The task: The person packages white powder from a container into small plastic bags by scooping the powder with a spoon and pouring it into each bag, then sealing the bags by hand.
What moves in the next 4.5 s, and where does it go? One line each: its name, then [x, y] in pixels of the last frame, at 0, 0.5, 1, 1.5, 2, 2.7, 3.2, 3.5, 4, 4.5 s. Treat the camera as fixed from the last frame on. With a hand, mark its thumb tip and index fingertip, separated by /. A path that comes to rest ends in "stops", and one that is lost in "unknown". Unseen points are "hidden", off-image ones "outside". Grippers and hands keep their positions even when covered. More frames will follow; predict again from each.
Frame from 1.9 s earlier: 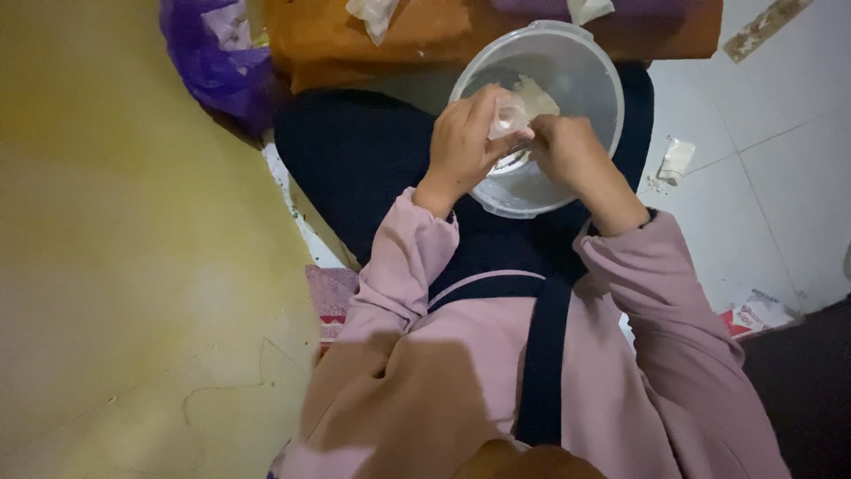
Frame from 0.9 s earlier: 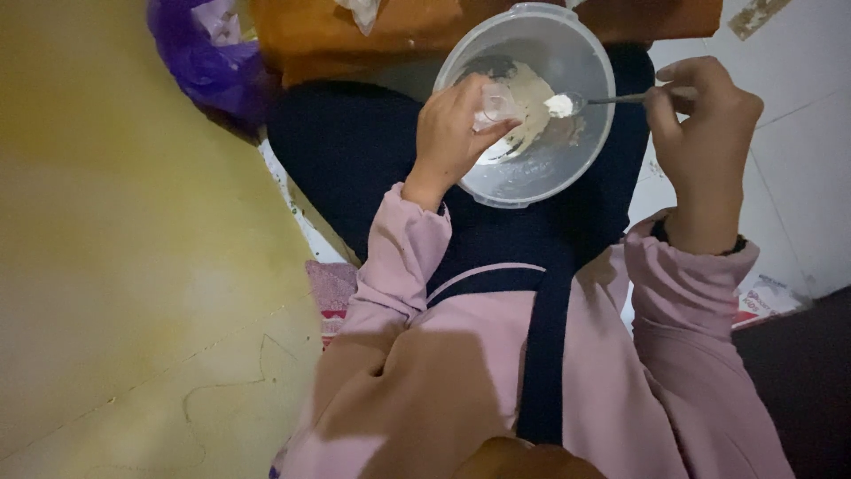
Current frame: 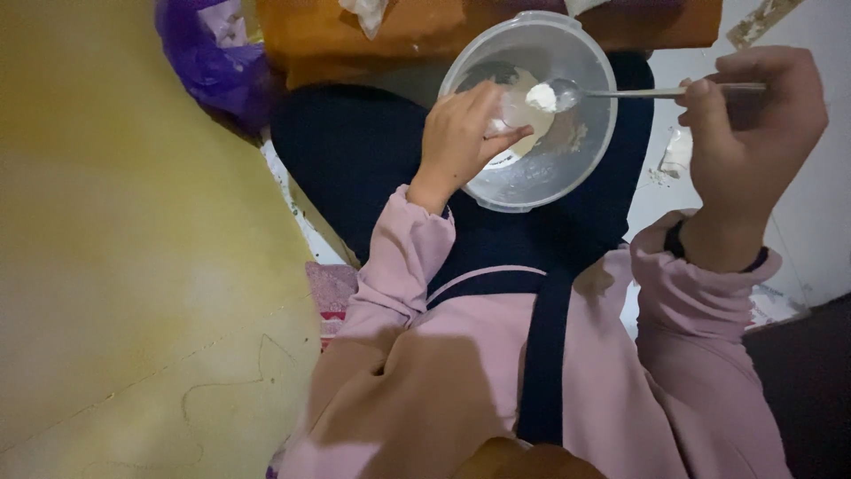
small clear plastic bag: [507, 113] [502, 110] [503, 105] [509, 124] [510, 118] [520, 130] [518, 128] [519, 128] [517, 128] [522, 134]
metal spoon: [636, 93] [557, 120] [630, 82] [548, 113] [535, 111] [533, 103] hidden hidden hidden hidden
left hand: [530, 129]/[504, 94] [528, 126]/[504, 95] [522, 117]/[500, 87] [538, 150]/[512, 108] [533, 138]/[510, 105] [544, 148]/[526, 114] [543, 153]/[520, 112] [543, 151]/[519, 113] [541, 154]/[518, 112] [546, 158]/[524, 118]
right hand: [697, 78]/[731, 67] [596, 119]/[602, 133] [688, 85]/[704, 96] [556, 106]/[566, 90] [540, 109]/[540, 115] [541, 114]/[532, 108] [528, 136]/[523, 117] [534, 109]/[524, 102] [529, 145]/[523, 134] [496, 120]/[494, 118]

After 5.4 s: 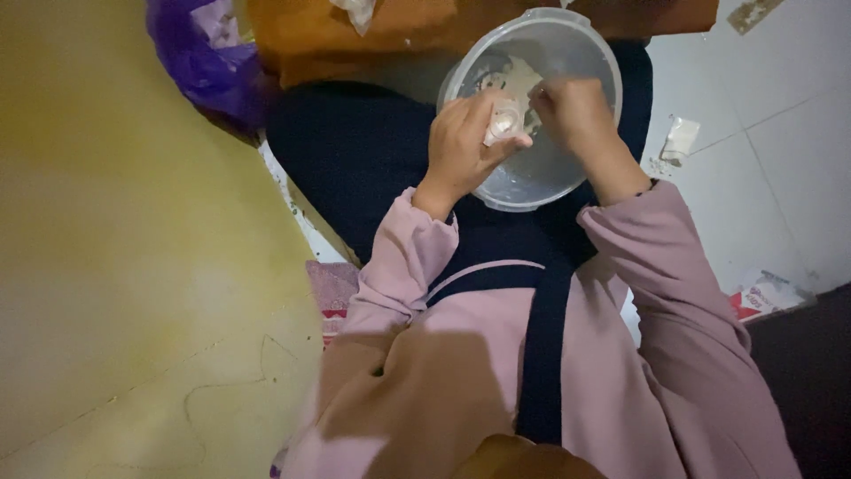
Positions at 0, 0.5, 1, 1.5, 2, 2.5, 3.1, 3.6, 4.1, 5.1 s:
small clear plastic bag: [504, 122] [503, 121] [482, 109] [482, 108] [482, 109] [481, 111] [474, 106] [478, 110] [485, 119] [488, 123]
metal spoon: [535, 92] [530, 104] [586, 87] [622, 73] [621, 68] [537, 116] [541, 118] [539, 90] [526, 98] hidden
left hand: [532, 141]/[504, 105] [530, 143]/[506, 101] [511, 126]/[481, 92] [508, 125]/[479, 94] [508, 125]/[478, 100] [508, 124]/[478, 100] [496, 115]/[474, 96] [503, 123]/[478, 95] [512, 133]/[489, 108] [516, 139]/[489, 110]
right hand: [543, 103]/[538, 97] [534, 122]/[533, 109] [630, 64]/[638, 53] [677, 48]/[689, 38] [690, 44]/[699, 32] [565, 119]/[572, 109] [579, 124]/[598, 136] [557, 104]/[554, 98] [545, 102]/[539, 98] [524, 129]/[516, 121]

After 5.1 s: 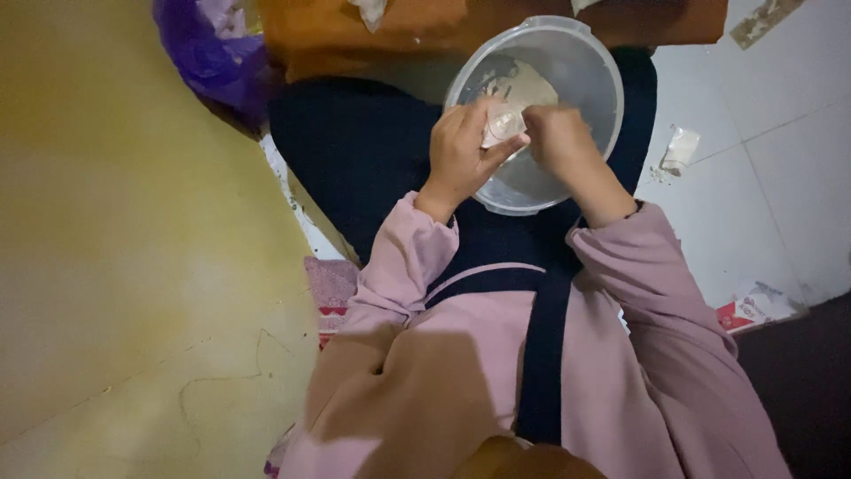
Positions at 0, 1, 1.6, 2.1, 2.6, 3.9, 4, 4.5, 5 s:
small clear plastic bag: [503, 125] [482, 114] [482, 110] [486, 108] stops
metal spoon: hidden [546, 116] [629, 83] [631, 81] [627, 80] [631, 81] [634, 82] [619, 83] [538, 128]
left hand: [531, 142]/[503, 112] [509, 124]/[485, 97] [504, 120]/[483, 99] [508, 120]/[481, 100] [508, 122]/[481, 98] [509, 122]/[485, 95] [512, 124]/[484, 100] [511, 125]/[489, 95] [513, 131]/[486, 92]
right hand: [532, 131]/[525, 123] [586, 102]/[585, 94] [684, 68]/[689, 60] [684, 62]/[686, 61] [686, 55]/[689, 59] [694, 61]/[693, 63] [693, 57]/[695, 60] [697, 67]/[705, 63] [569, 128]/[568, 145]

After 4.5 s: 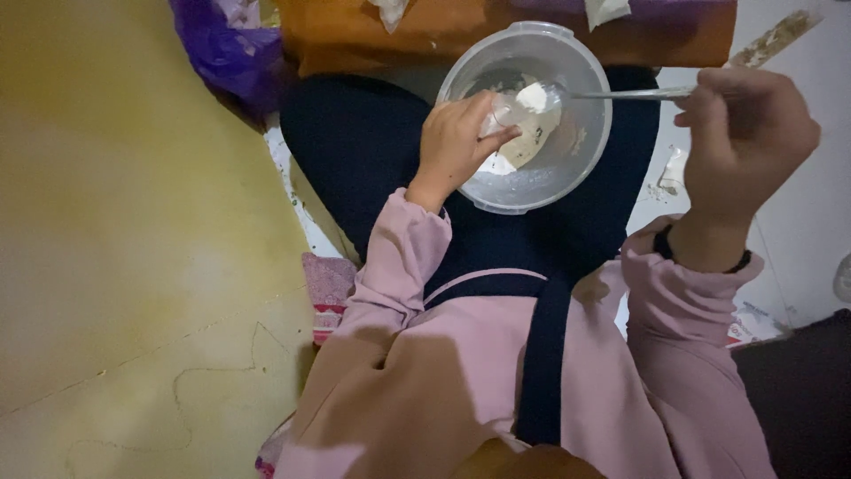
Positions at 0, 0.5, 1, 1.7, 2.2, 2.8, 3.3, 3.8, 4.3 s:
small clear plastic bag: [500, 114] [498, 115] [489, 110] [502, 125] [509, 129] [514, 132] [514, 137] [499, 125] [486, 116]
metal spoon: [628, 94] [548, 133] [612, 91] hidden hidden hidden hidden [551, 119] [611, 109]
left hand: [520, 131]/[499, 101] [521, 137]/[497, 98] [508, 120]/[502, 91] [528, 142]/[503, 111] [533, 149]/[504, 115] [537, 154]/[513, 120] [539, 158]/[513, 120] [527, 144]/[498, 110] [512, 132]/[486, 106]
right hand: [703, 82]/[712, 78] [578, 134]/[577, 150] [663, 97]/[660, 103] [503, 131]/[515, 148] [566, 124]/[560, 128] [538, 156]/[536, 146] [524, 148]/[522, 136] [581, 118]/[578, 110] [662, 103]/[659, 93]

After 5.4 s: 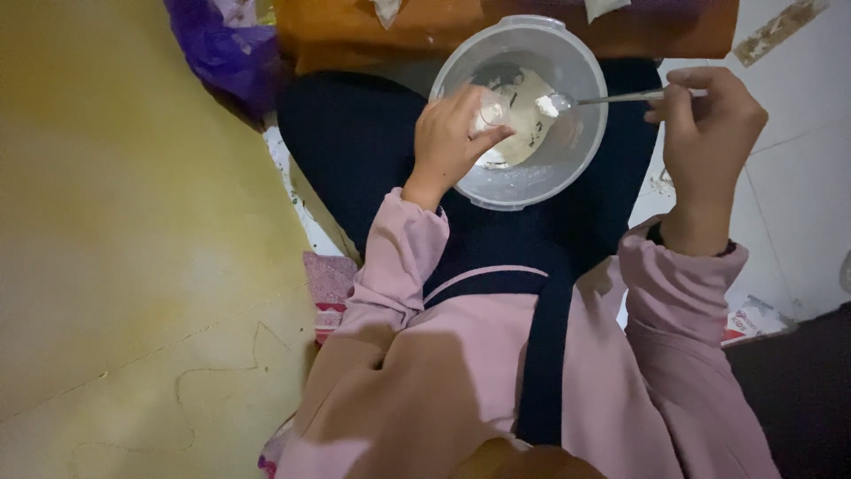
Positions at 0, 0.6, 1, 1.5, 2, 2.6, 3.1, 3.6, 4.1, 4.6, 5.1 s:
metal spoon: [620, 97] [581, 102] [540, 126] [607, 91] hidden hidden hidden hidden [545, 105] [607, 90] [627, 88]
left hand: [515, 129]/[489, 100] [518, 132]/[488, 117] [514, 120]/[481, 116] [493, 109]/[497, 84] [515, 133]/[485, 104] [515, 133]/[489, 103] [524, 139]/[495, 111] [527, 144]/[497, 113] [512, 132]/[489, 101] stops
right hand: [674, 80]/[672, 72] [644, 85]/[645, 80] [576, 132]/[572, 141] [658, 98]/[655, 99] [538, 124]/[536, 84] [537, 141]/[521, 138] [534, 148]/[529, 136] [517, 143]/[513, 133] [577, 104]/[578, 99] [660, 79]/[669, 73] [687, 72]/[706, 68]

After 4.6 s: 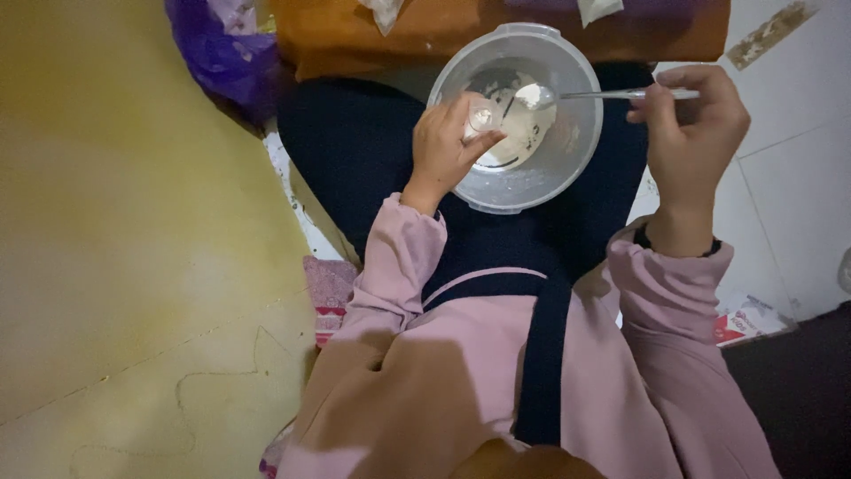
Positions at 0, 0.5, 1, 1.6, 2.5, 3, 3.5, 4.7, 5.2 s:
small clear plastic bag: [481, 118] [489, 120] [490, 122] [482, 117] [497, 128] [508, 135] [503, 135] [483, 130] [485, 126]
metal spoon: [604, 94] [623, 93] [579, 110] [535, 125] [554, 107] hidden hidden [517, 133] [582, 85]
left hand: [508, 133]/[484, 106] [514, 133]/[491, 107] [515, 137]/[490, 111] [507, 123]/[486, 104] [523, 143]/[502, 106] [537, 153]/[516, 116] [530, 159]/[507, 120] [515, 146]/[491, 118] [515, 139]/[491, 109]
right hand: [655, 83]/[664, 78] [682, 77]/[700, 73] [627, 100]/[635, 94] [578, 138]/[575, 148] [579, 100]/[582, 92] [527, 142]/[514, 117] [530, 132]/[524, 131] [541, 142]/[533, 132] [634, 105]/[628, 90]

